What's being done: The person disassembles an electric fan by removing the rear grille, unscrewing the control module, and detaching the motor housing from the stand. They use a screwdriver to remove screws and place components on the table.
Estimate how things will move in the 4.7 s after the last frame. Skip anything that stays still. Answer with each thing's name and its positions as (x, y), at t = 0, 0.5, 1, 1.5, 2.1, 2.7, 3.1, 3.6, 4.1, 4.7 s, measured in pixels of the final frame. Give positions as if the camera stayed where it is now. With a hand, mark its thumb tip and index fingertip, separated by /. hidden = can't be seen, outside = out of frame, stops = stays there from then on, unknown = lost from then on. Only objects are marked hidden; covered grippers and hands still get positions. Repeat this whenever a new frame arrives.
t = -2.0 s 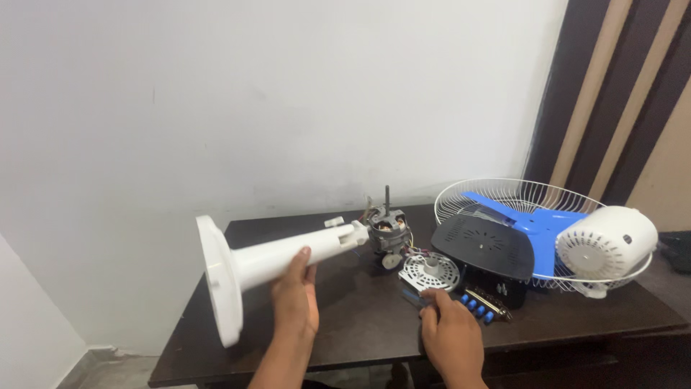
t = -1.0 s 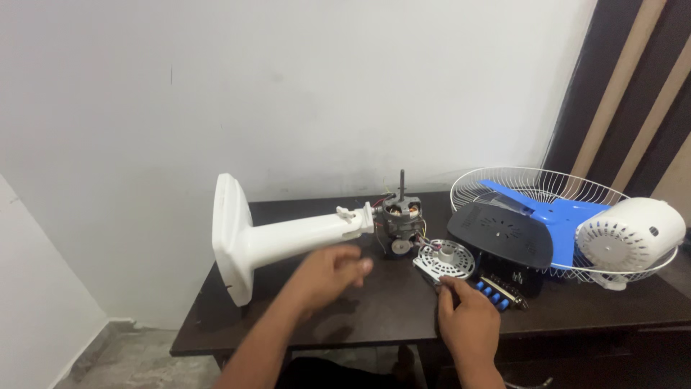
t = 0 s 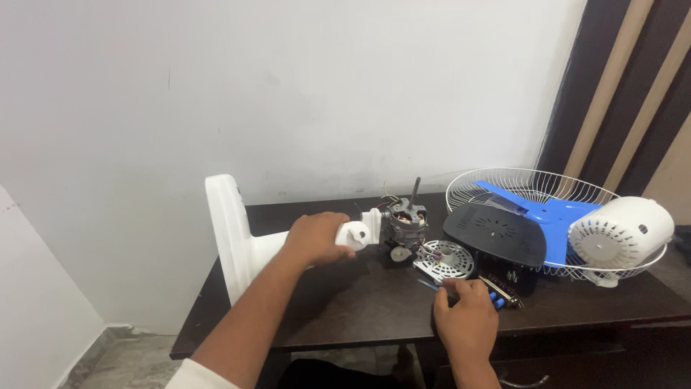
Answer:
white fan stand with motor: (292, 249) (298, 254) (308, 269) (312, 266) (315, 261) (315, 262) (315, 260) (313, 265) (312, 268) (308, 267)
left hand: (351, 258)/(345, 226) (340, 263)/(350, 224) (344, 277)/(360, 251) (347, 269)/(360, 238) (351, 266)/(365, 249) (350, 266)/(361, 242) (349, 269)/(363, 243) (345, 270)/(357, 240) (342, 270)/(357, 242) (339, 263)/(361, 248)
right hand: (441, 292)/(446, 285) (440, 282)/(444, 283) (366, 248)/(359, 276) (368, 246)/(358, 269) (375, 242)/(359, 269) (367, 244)/(364, 266) (364, 247)/(366, 266) (358, 247)/(365, 265) (354, 253)/(359, 269) (348, 259)/(355, 275)

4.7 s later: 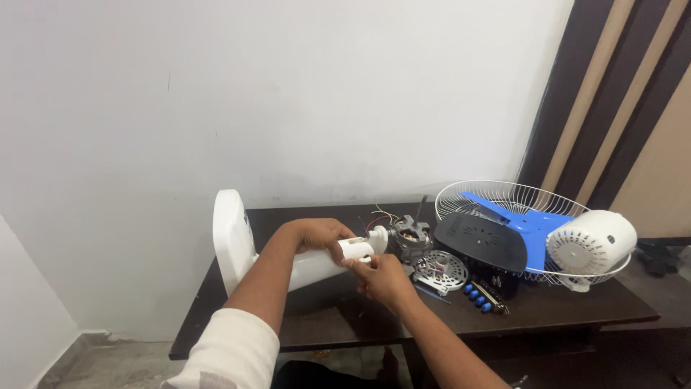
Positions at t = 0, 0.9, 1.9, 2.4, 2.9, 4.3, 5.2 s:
white wing knob bolt: (365, 259) (359, 270) (349, 282) stops
left hand: (339, 263)/(359, 250) (331, 272)/(351, 259) (331, 274)/(347, 263) (330, 273)/(344, 263) (335, 270)/(345, 265) (339, 263)/(347, 249) (339, 263)/(348, 248)
right hand: (348, 260)/(353, 275) (354, 265)/(358, 282) (360, 261)/(363, 281) (370, 263)/(364, 269) (337, 292)/(337, 295) (362, 280)/(356, 284) (347, 301)/(335, 298)

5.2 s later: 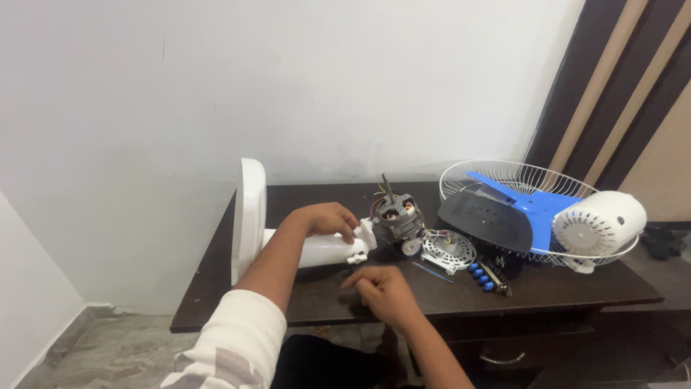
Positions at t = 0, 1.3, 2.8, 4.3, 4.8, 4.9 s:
right hand: (358, 281)/(346, 278) (371, 270)/(371, 259) (374, 264)/(366, 268) (373, 271)/(365, 263) (373, 268)/(368, 268) (371, 268)/(368, 259)

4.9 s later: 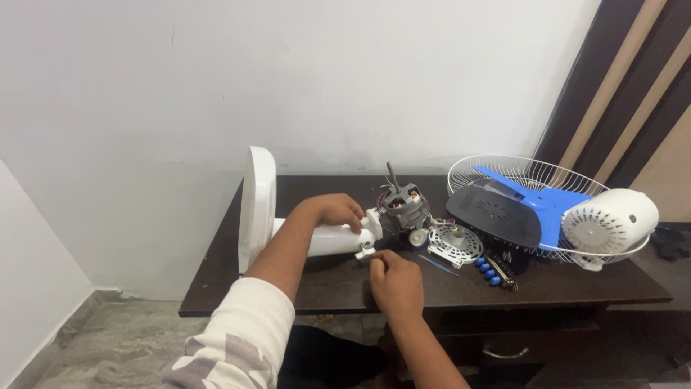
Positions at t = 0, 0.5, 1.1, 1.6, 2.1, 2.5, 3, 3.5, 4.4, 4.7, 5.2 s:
white wing knob bolt: (365, 253) (364, 253) (366, 254) (365, 255) (381, 249) hidden hidden hidden (561, 260) (543, 261) (555, 258)
left hand: (357, 232)/(362, 221) (357, 232)/(362, 220) (358, 231)/(363, 218) (357, 234)/(366, 222) (357, 235)/(365, 223) (359, 235)/(365, 222) (361, 233)/(367, 220) (361, 232)/(367, 222) (360, 234)/(365, 226) (365, 237)/(364, 224) (367, 246)/(357, 234)
right hand: (380, 259)/(377, 250) (366, 270)/(363, 274) (379, 268)/(390, 231) (364, 274)/(352, 261) (371, 267)/(382, 246) (375, 267)/(384, 257) (376, 264)/(389, 262) (369, 272)/(383, 274) (552, 263)/(564, 261) (555, 259)/(558, 263) (449, 273)/(451, 265)

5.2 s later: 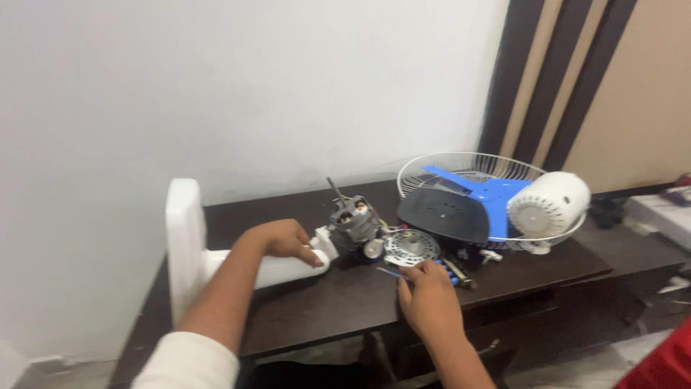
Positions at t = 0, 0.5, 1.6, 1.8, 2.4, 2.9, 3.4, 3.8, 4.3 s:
white fan stand with motor: (274, 269) (271, 270) (256, 267) (257, 268) (260, 267) (262, 267) (260, 266) (264, 266) (266, 265)
thin blue screwdriver: (392, 272) (376, 306) (322, 265) (315, 267) (313, 267) (315, 269) (312, 265) (314, 257) (313, 258)
left hand: (318, 267)/(308, 255) (317, 264)/(307, 257) (304, 258)/(292, 257) (305, 257)/(293, 255) stops
right hand: (402, 281)/(404, 272) (386, 336)/(383, 306) (324, 265)/(325, 277) (324, 267)/(318, 276) (318, 272)/(317, 278) (317, 271)/(312, 281) (311, 270)/(314, 269) (321, 269)/(317, 257) (313, 264)/(317, 259)

